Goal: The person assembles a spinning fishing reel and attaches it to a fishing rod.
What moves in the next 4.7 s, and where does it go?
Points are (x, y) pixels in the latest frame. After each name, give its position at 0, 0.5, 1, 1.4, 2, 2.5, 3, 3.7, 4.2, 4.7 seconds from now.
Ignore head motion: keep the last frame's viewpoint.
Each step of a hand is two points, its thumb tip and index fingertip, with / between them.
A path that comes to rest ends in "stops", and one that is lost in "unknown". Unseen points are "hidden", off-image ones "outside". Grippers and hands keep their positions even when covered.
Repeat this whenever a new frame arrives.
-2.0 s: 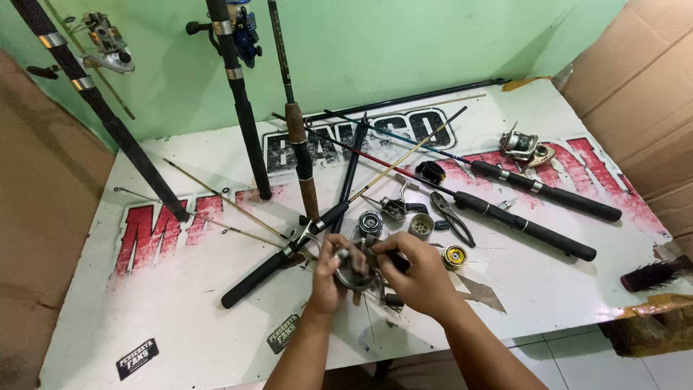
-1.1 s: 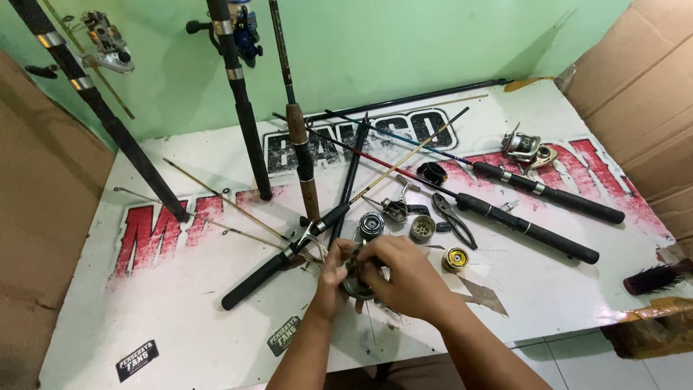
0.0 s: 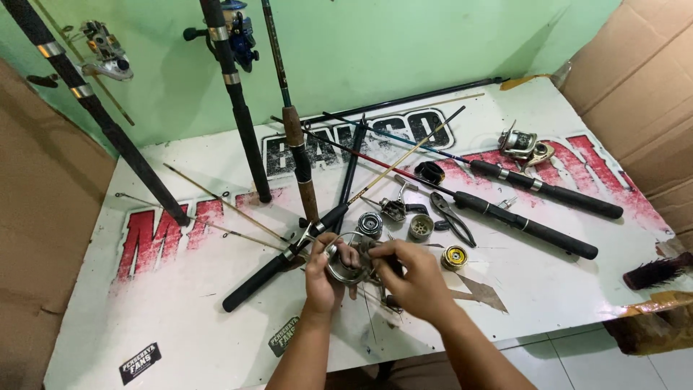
silver reel rotor with bail wire: (348, 261) (346, 251) (343, 259) (350, 262) (349, 258) (349, 256) (350, 256) (348, 260) (357, 256) (342, 247)
dark piece of sandpaper: (387, 262) (348, 268) (364, 265) (373, 260) (376, 270) (376, 276) (377, 272) (378, 272) (389, 259) (415, 246)
left hand: (323, 255)/(339, 240) (342, 246)/(339, 220) (349, 255)/(354, 235) (362, 262)/(364, 231) (352, 256)/(356, 232) (349, 253)/(349, 233) (355, 254)/(352, 235) (357, 262)/(357, 235) (355, 257)/(357, 230) (343, 249)/(340, 234)
right hand: (377, 263)/(376, 253) (353, 281)/(348, 272) (365, 268)/(360, 253) (371, 264)/(368, 251) (371, 274)/(371, 260) (364, 278)/(366, 265) (368, 272)/(371, 261) (370, 275)/(367, 261) (377, 256)/(380, 245) (419, 235)/(417, 225)

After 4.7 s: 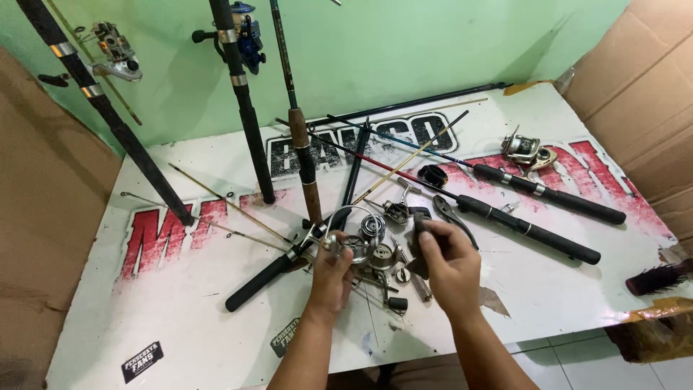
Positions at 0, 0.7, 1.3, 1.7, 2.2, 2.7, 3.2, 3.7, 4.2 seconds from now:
silver reel rotor with bail wire: (346, 248) (364, 250) (363, 251) stops
dark piece of sandpaper: (419, 247) (390, 258) (381, 258) (377, 259) (378, 257) (383, 259) (377, 261) stops
left hand: (348, 250)/(345, 235) (372, 268)/(372, 234) (367, 271)/(369, 240) (368, 269)/(369, 236) (366, 271)/(367, 236) (367, 272)/(368, 237) (366, 271)/(367, 238) stops
right hand: (423, 236)/(421, 226) (382, 258)/(383, 248) (385, 259)/(381, 246) (376, 270)/(372, 256) (382, 262)/(377, 250) (384, 257)/(382, 246) (381, 267)/(377, 256) stops

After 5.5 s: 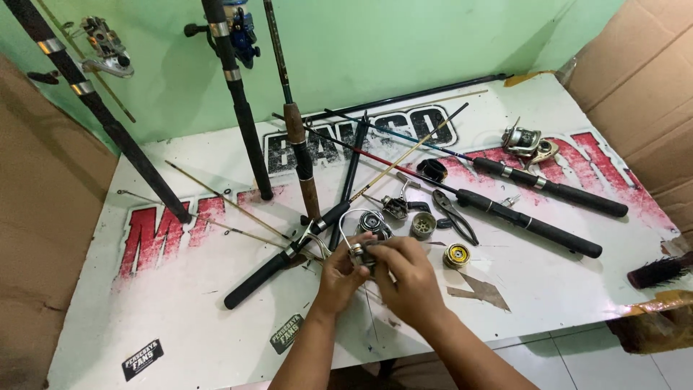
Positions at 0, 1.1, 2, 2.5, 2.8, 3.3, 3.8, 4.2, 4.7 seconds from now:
left hand: (365, 268)/(367, 235) (358, 267)/(362, 234) (350, 259)/(358, 231) (342, 260)/(358, 231) (342, 254)/(358, 230) (344, 253)/(360, 233) (344, 254)/(361, 232) (340, 251)/(357, 230) (351, 254)/(360, 229)

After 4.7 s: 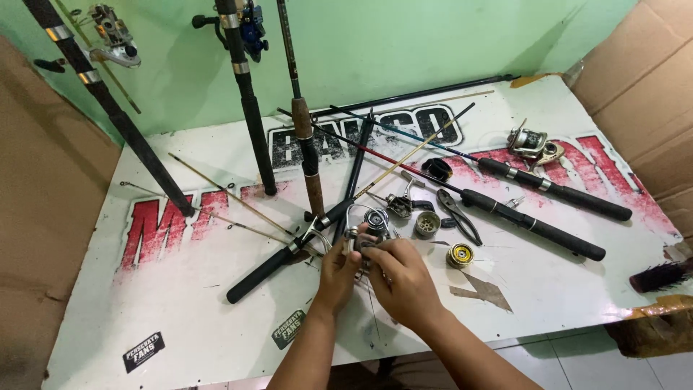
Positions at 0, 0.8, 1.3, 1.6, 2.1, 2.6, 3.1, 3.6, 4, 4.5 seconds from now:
dark piece of sandpaper: (370, 259) (371, 256) (373, 256) (370, 256) (378, 255) (381, 256) (377, 266) (400, 253) (391, 261) (385, 265)
right hand: (373, 266)/(366, 251) (374, 266)/(368, 252) (375, 262)/(369, 249) (372, 264)/(365, 250) (378, 254)/(376, 243) (381, 253)/(376, 241) (372, 269)/(368, 255) (388, 250)/(392, 238) (381, 256)/(383, 242) (375, 260)/(377, 249)

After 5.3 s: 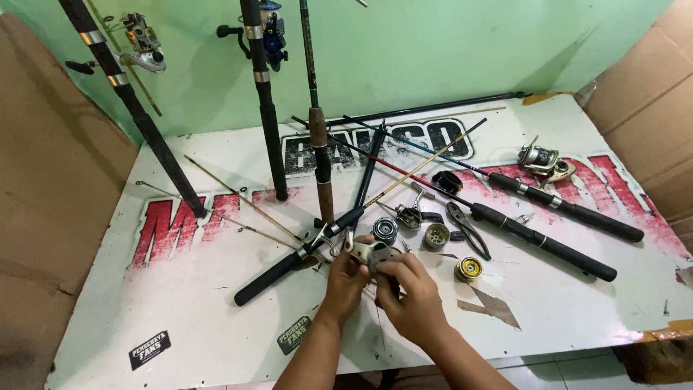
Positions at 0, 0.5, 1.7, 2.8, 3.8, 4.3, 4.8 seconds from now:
silver reel rotor with bail wire: (370, 253) (373, 256) (358, 258) (348, 255) (383, 266) (410, 248) (420, 248)
dark piece of sandpaper: (387, 275) (394, 273) (400, 265) (418, 260) (435, 272) (448, 281) (448, 281)
silver spinning reel body: (328, 244) (328, 244) (328, 244) (328, 244) (328, 244) (328, 244) (337, 266)
left hand: (365, 267)/(371, 239) (371, 271)/(377, 242) (344, 264)/(357, 240) (348, 260)/(348, 240) (366, 269)/(362, 252) (359, 275)/(320, 254) (342, 275)/(325, 268)
right hand: (380, 280)/(381, 268) (384, 276)/(385, 264) (401, 280)/(397, 268) (405, 276)/(405, 259) (378, 291)/(384, 255) (414, 262)/(421, 242) (420, 262)/(444, 239)

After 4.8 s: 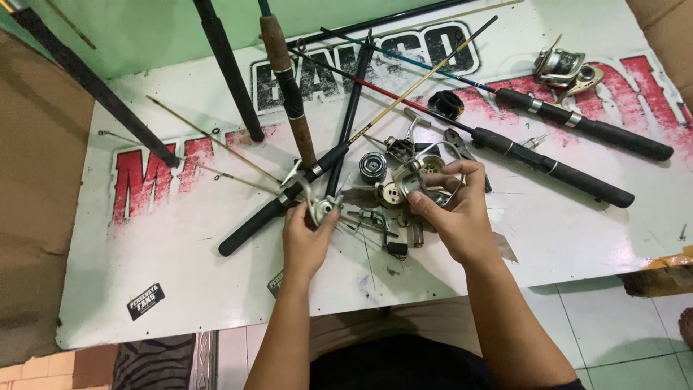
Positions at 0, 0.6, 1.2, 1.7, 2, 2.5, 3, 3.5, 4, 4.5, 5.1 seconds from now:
silver reel rotor with bail wire: (417, 182) (400, 184) (386, 183) (376, 191) (368, 197) (365, 199) (361, 200) (366, 182) (355, 190) (363, 190) (355, 194)
silver spinning reel body: (322, 208) (347, 221) (348, 201) (348, 192) (340, 188) (345, 202) (343, 179) (343, 180) (333, 183) (342, 188) (334, 187)
left hand: (336, 213)/(319, 206) (364, 233)/(356, 209) (359, 215)/(354, 189) (347, 210)/(371, 195) (344, 217)/(357, 177) (352, 208)/(368, 179) (344, 197)/(369, 179) (337, 191)/(367, 186) (331, 182)/(354, 187) (329, 189)/(360, 170) (337, 214)/(354, 180)
right hand: (416, 198)/(446, 169) (422, 180)/(411, 152) (378, 208)/(414, 139) (367, 216)/(373, 186) (362, 221)/(365, 186) (364, 225)/(359, 186) (355, 221)/(355, 181) (375, 198)/(377, 174) (359, 238)/(362, 233) (368, 207)/(389, 165) (375, 204)/(381, 191)

